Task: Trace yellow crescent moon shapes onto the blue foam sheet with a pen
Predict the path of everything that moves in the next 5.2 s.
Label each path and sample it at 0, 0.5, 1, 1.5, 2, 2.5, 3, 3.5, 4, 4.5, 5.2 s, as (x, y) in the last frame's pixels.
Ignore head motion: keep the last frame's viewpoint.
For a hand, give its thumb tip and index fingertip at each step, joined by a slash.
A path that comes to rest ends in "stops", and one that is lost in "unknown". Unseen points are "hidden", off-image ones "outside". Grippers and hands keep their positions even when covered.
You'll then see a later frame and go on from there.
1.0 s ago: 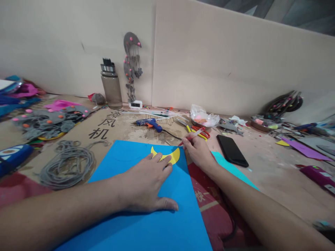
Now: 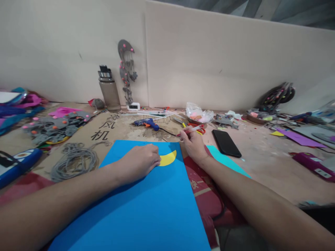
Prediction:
yellow crescent moon template: (166, 160) (175, 177) (169, 165) (168, 164) (168, 164) (168, 164) (168, 164) (169, 164) (168, 164) (168, 164) (171, 169)
red and white pen: (189, 131) (188, 131) (188, 132) (183, 135) stops
left hand: (161, 161)/(158, 165) (177, 197)/(168, 185) (174, 186)/(165, 168) (174, 187)/(165, 164) (173, 186)/(165, 163) (174, 186)/(165, 163) (174, 186)/(165, 164) (174, 185)/(165, 163) (173, 185)/(165, 164) (174, 186)/(165, 164) (173, 189)/(163, 177)
right hand: (181, 131)/(181, 136) (181, 131)/(179, 134) (182, 133)/(182, 140) (175, 136)/(176, 141) (175, 136)/(175, 142) (175, 137)/(176, 143) (174, 137)/(175, 143) (174, 137)/(175, 143) (174, 137)/(174, 143) (178, 133)/(178, 138) (178, 134)/(176, 139)

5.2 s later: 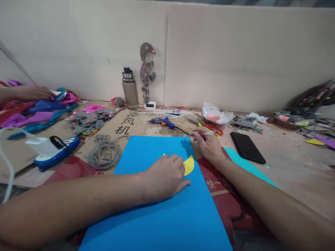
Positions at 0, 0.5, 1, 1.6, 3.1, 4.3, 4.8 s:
yellow crescent moon template: (187, 167) (187, 165) (185, 157) (186, 154) (167, 156) (170, 154) (162, 150)
red and white pen: (202, 134) (180, 145) (177, 138) (184, 120) (182, 148) (203, 138) (196, 140)
blue foam sheet: (158, 194) (158, 194) (158, 194) (158, 194) (153, 193) (168, 185) (172, 185)
left hand: (190, 185)/(180, 173) (189, 185)/(180, 171) (188, 175)/(181, 161) (189, 173)/(181, 159) (163, 170)/(163, 159) (168, 167)/(165, 156) (163, 164)/(158, 155)
right hand: (195, 133)/(193, 138) (174, 144)/(169, 144) (176, 135)/(173, 135) (178, 119)/(177, 118) (171, 140)/(168, 139) (194, 142)/(199, 138) (186, 130)/(186, 127)

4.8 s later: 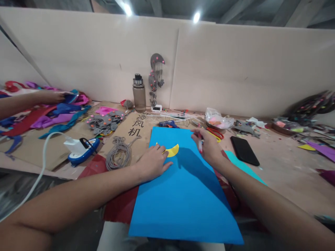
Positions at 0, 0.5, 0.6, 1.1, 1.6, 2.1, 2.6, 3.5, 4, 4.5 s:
yellow crescent moon template: (171, 152) (167, 150) (166, 148) (164, 145) stops
red and white pen: (200, 144) (181, 144) (183, 143) (188, 140) (177, 150) (185, 140) (186, 141) (186, 140) (180, 145) (179, 146)
left hand: (172, 164)/(167, 155) (168, 159)/(164, 153) (166, 158)/(162, 152) (163, 154)/(161, 148) stops
right hand: (193, 136)/(192, 133) (172, 139)/(169, 141) (175, 137)/(171, 138) (180, 132)/(178, 135) (168, 145)/(166, 146) (178, 135)/(175, 136) (179, 134)/(176, 135) (177, 135)/(174, 138) (173, 139)/(171, 142) (172, 140)/(170, 144)

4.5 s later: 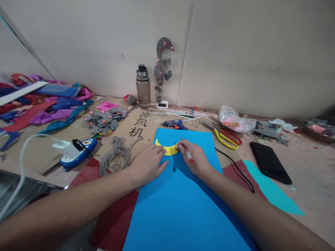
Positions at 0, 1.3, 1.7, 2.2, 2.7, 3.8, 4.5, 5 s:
red and white pen: (187, 153) (196, 147) (194, 148) (189, 151) (188, 152) (189, 151) (200, 146) (205, 146)
right hand: (179, 145)/(177, 149) (187, 140)/(183, 141) (186, 141)/(182, 142) (181, 144)/(178, 147) (180, 145)/(177, 147) (181, 144)/(179, 147) (191, 137)/(187, 140) (196, 135)/(191, 136)

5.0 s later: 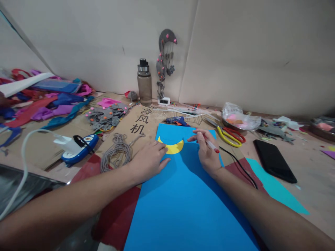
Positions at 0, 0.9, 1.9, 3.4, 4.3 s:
red and white pen: (208, 143) (202, 142) (191, 147) (205, 141) (202, 138)
left hand: (170, 159)/(167, 152) (170, 160)/(168, 151) (170, 158)/(167, 153) (181, 166)/(172, 154) (179, 169)/(173, 152)
right hand: (200, 132)/(194, 133) (191, 135)/(185, 137) (182, 141)/(178, 142) (198, 131)/(190, 133) (193, 134)/(189, 135)

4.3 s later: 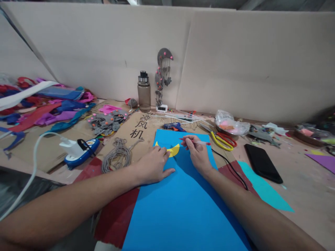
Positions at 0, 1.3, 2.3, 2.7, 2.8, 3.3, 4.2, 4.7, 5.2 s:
red and white pen: (196, 142) (207, 138) (202, 140) (178, 135) (174, 133) (171, 137) (175, 134) (176, 133) (183, 131)
right hand: (187, 138)/(184, 139) (200, 133)/(195, 136) (195, 135)/(191, 138) (170, 134)/(169, 138) (165, 132)/(164, 138) (163, 135)/(162, 138) (167, 132)/(166, 135) (169, 131)/(169, 134) (178, 127)/(177, 130)

